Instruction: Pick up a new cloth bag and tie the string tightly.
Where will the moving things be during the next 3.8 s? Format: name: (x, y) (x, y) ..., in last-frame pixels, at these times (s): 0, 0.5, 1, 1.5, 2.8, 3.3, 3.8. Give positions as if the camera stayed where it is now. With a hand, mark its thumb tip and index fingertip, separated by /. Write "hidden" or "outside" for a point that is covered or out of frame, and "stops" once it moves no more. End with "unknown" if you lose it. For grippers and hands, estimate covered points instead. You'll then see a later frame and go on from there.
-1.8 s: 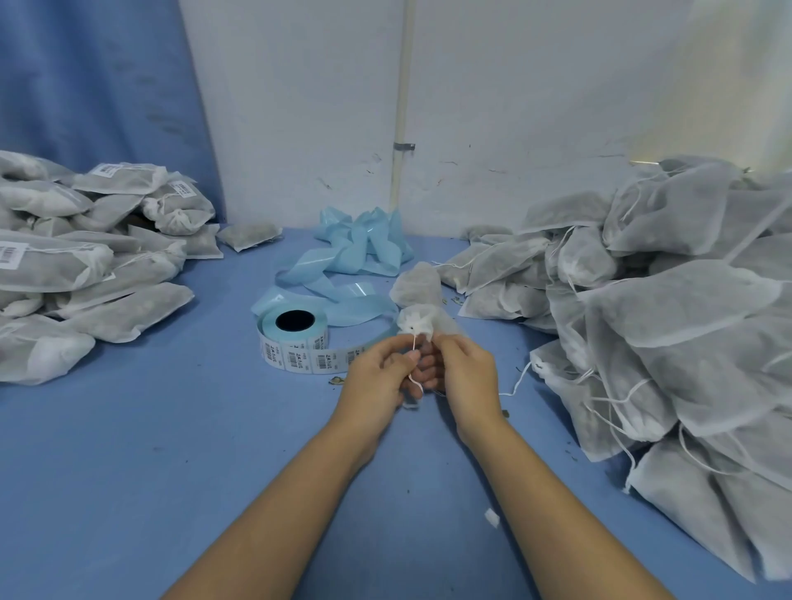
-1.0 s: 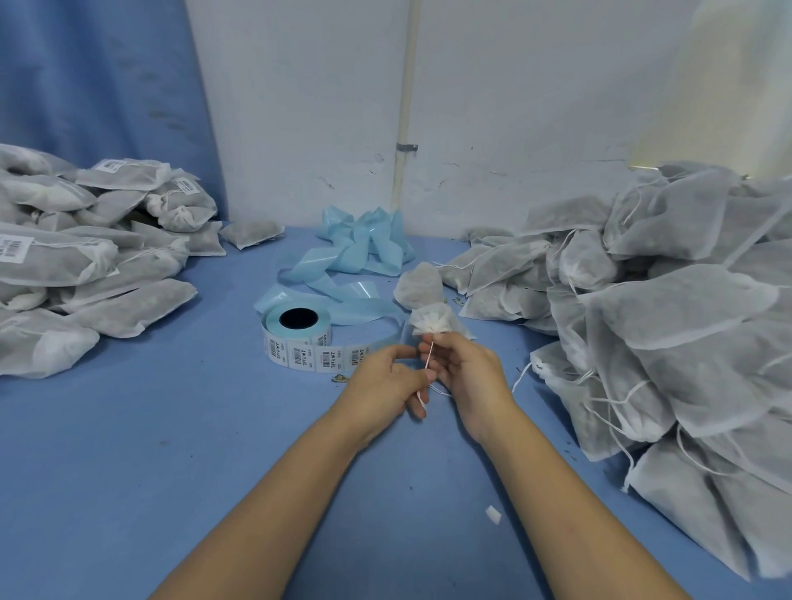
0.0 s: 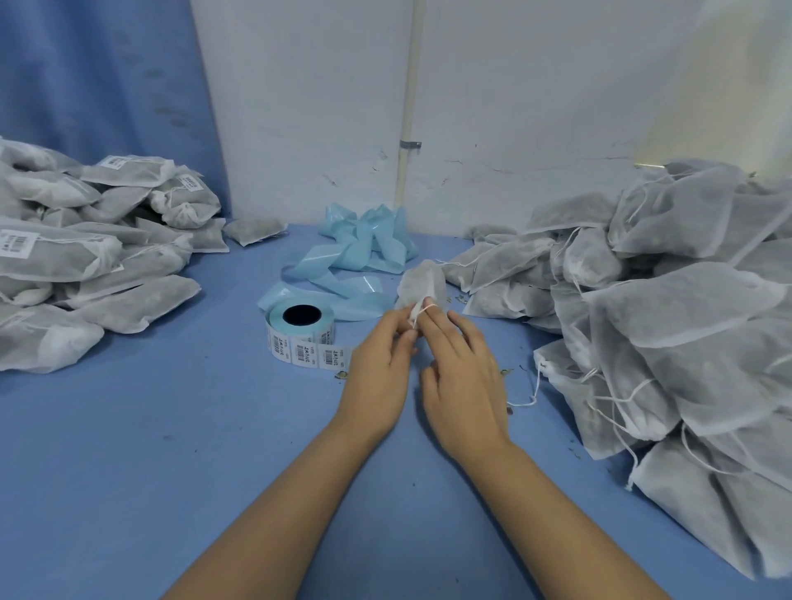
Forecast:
white drawstring cloth bag: (427, 322) (441, 329) (441, 336) (439, 334) stops
left hand: (412, 332)/(423, 338) (431, 345)/(434, 361) (420, 336)/(426, 351) (411, 334)/(414, 341) (417, 341)/(425, 344) (410, 341)/(418, 343) (399, 370)/(424, 335)
right hand: (436, 364)/(419, 316) (444, 342)/(430, 323) (437, 338)/(438, 327) (418, 347)/(411, 347) (442, 339)/(434, 340) (450, 336)/(445, 335) (453, 332)/(449, 336)

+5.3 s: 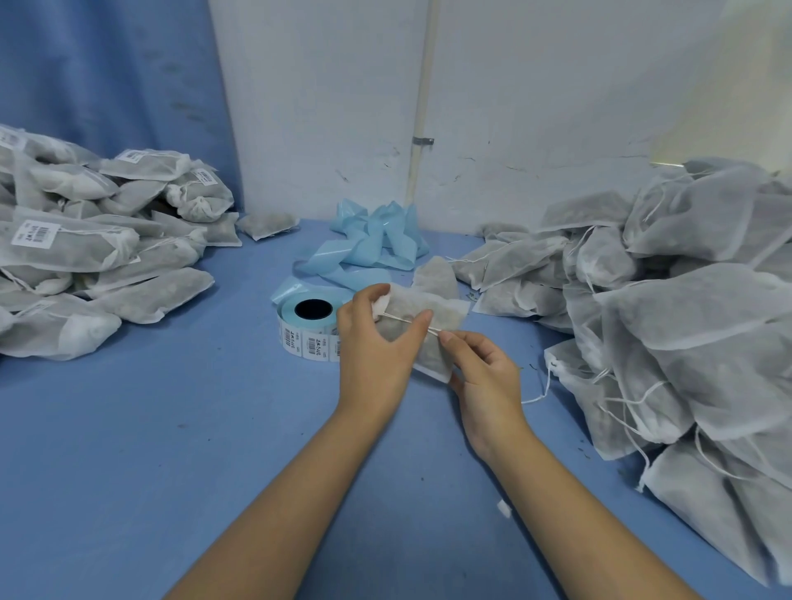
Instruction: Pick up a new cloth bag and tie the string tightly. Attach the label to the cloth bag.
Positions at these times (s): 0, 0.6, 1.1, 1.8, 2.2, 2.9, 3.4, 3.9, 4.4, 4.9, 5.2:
white drawstring cloth bag: (421, 325) (413, 303) (380, 328) (380, 377) (384, 385) (370, 379) (369, 366) (372, 348) (367, 317) (353, 295) (356, 295)
roll of barcode labels on blue backing: (312, 324) (312, 324) (312, 324) (316, 322) (319, 323) (318, 321) (310, 317) (285, 325) stops
white barcode label: hidden hidden hidden hidden hidden hidden (420, 339) (418, 330) (403, 338) (392, 327) (389, 330)
left hand: (428, 312)/(394, 285) (424, 297)/(400, 291) (374, 322)/(371, 298) (378, 371)/(397, 342) (380, 381)/(405, 362) (368, 370)/(384, 349) (355, 357)/(368, 345) (363, 345)/(373, 309) (367, 311)/(354, 282) (354, 296)/(332, 273) (360, 296)/(333, 274)
right hand: (436, 336)/(440, 335) (440, 326)/(440, 322) (416, 353)/(410, 361) (417, 345)/(412, 323) (399, 355)/(404, 335) (391, 351)/(389, 334) (430, 333)/(424, 323) (436, 331)/(428, 321) (404, 337)/(410, 331) (387, 332)/(384, 333) (385, 333)/(375, 337)

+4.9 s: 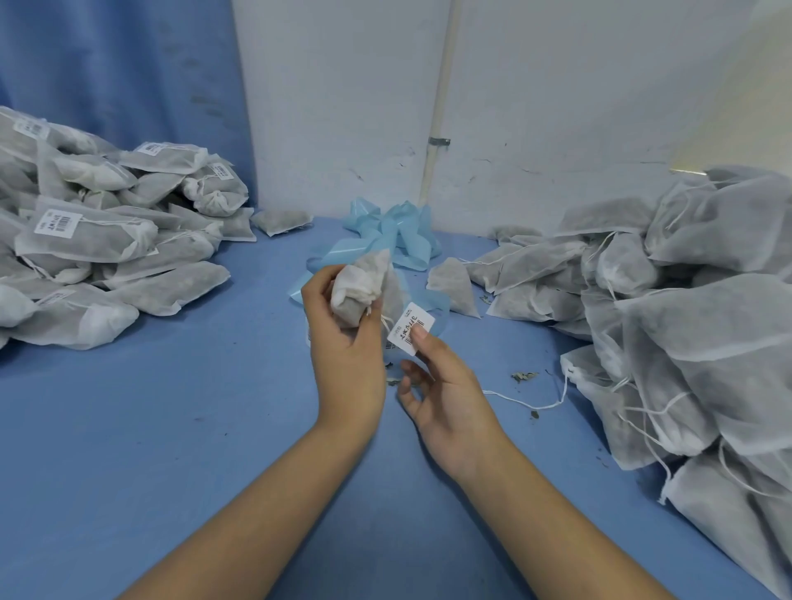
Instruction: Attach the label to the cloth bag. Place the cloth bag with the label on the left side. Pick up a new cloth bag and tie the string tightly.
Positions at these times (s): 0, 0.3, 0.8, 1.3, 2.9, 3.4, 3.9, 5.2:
white drawstring cloth bag: (370, 294) (373, 294) (394, 309) (434, 315) (173, 228) stops
white drawstring cloth bag: (585, 371) (585, 371) (585, 371) (585, 371) (585, 371) (586, 373) (497, 327) (484, 326)
white barcode label: (411, 328) (408, 330) (406, 342) (431, 339) hidden hidden hidden hidden
left hand: (375, 295)/(356, 271) (381, 295)/(356, 272) (399, 295)/(385, 278) (424, 324)/(429, 345) (548, 360)/(579, 354) (548, 369)/(561, 361) (463, 309)/(468, 301) (450, 351)/(466, 328)
right hand: (405, 333)/(402, 333) (405, 334)/(393, 337) (399, 332)/(408, 345) (432, 327)/(440, 319) unknown

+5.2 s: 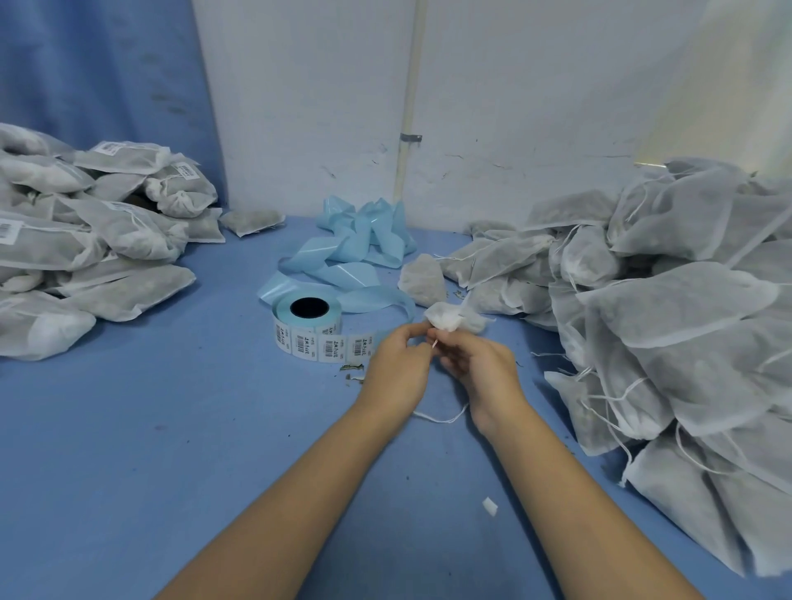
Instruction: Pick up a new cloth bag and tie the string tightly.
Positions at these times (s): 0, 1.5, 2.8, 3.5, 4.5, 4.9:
white drawstring cloth bag: (454, 320) (433, 319) (437, 319) (430, 322) (403, 330) (388, 320)
left hand: (420, 347)/(436, 323) (433, 348)/(440, 352) (403, 324)/(411, 330) (415, 325)/(422, 331) (373, 332)/(371, 288) (360, 300)/(362, 274)
right hand: (433, 335)/(429, 331) (451, 328)/(448, 308) (412, 338)/(409, 344) (450, 323)/(446, 320) (441, 334)/(453, 334) (427, 330)/(437, 330)

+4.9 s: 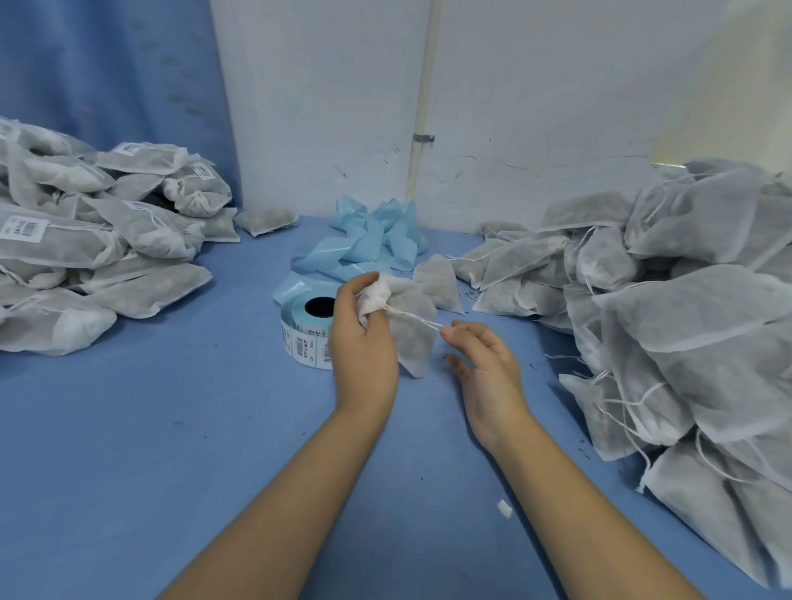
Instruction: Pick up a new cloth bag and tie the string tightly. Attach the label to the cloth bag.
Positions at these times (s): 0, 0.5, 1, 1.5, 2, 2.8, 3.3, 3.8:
white drawstring cloth bag: (402, 320) (425, 313) (402, 308) (380, 296) (388, 318) (377, 359) (394, 371) (391, 365)
roll of barcode labels on blue backing: (313, 325) (313, 325) (313, 325) (313, 325) (313, 325) (322, 323) stops
left hand: (374, 300)/(377, 274) (386, 304)/(381, 277) (425, 305)/(417, 300) (394, 288)/(385, 289) (382, 315)/(378, 314) (362, 335)/(391, 317) (377, 365)/(396, 357) (373, 359)/(396, 348)
right hand: (440, 330)/(451, 331) (445, 328)/(453, 332) (427, 327)/(434, 333) (419, 335)/(424, 328) (398, 356)/(392, 372) (450, 333)/(446, 338) (431, 341)/(432, 309) (445, 330)/(444, 326)

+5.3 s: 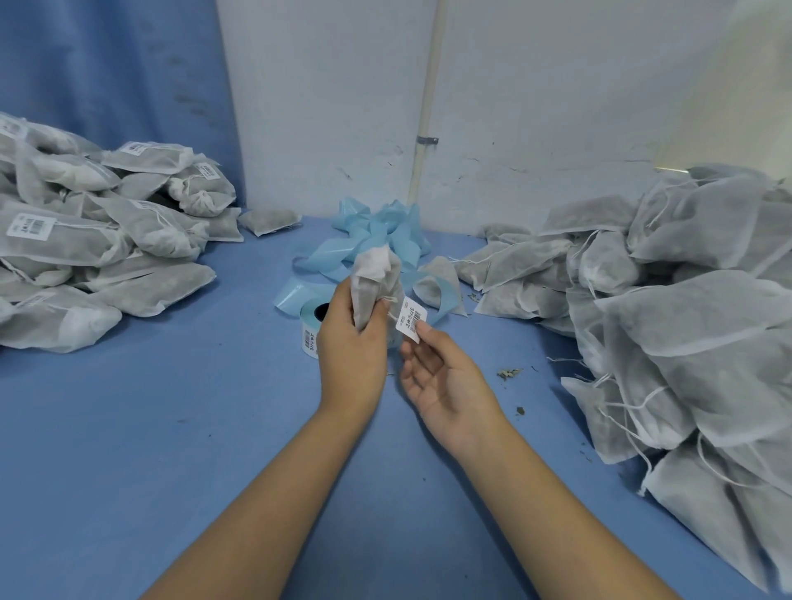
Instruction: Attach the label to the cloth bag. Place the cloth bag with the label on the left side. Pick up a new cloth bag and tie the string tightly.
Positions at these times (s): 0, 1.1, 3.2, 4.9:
white drawstring cloth bag: (376, 288) (424, 296) hidden (119, 257)
white drawstring cloth bag: (699, 312) (699, 312) (709, 301) (459, 316)
white barcode label: (411, 319) (419, 331) hidden (86, 247)
left hand: (381, 296)/(384, 294) (424, 312)/(418, 304) (624, 326)/(655, 288) (419, 338)/(429, 342)
right hand: (407, 328)/(404, 328) (421, 325)/(427, 319) unknown

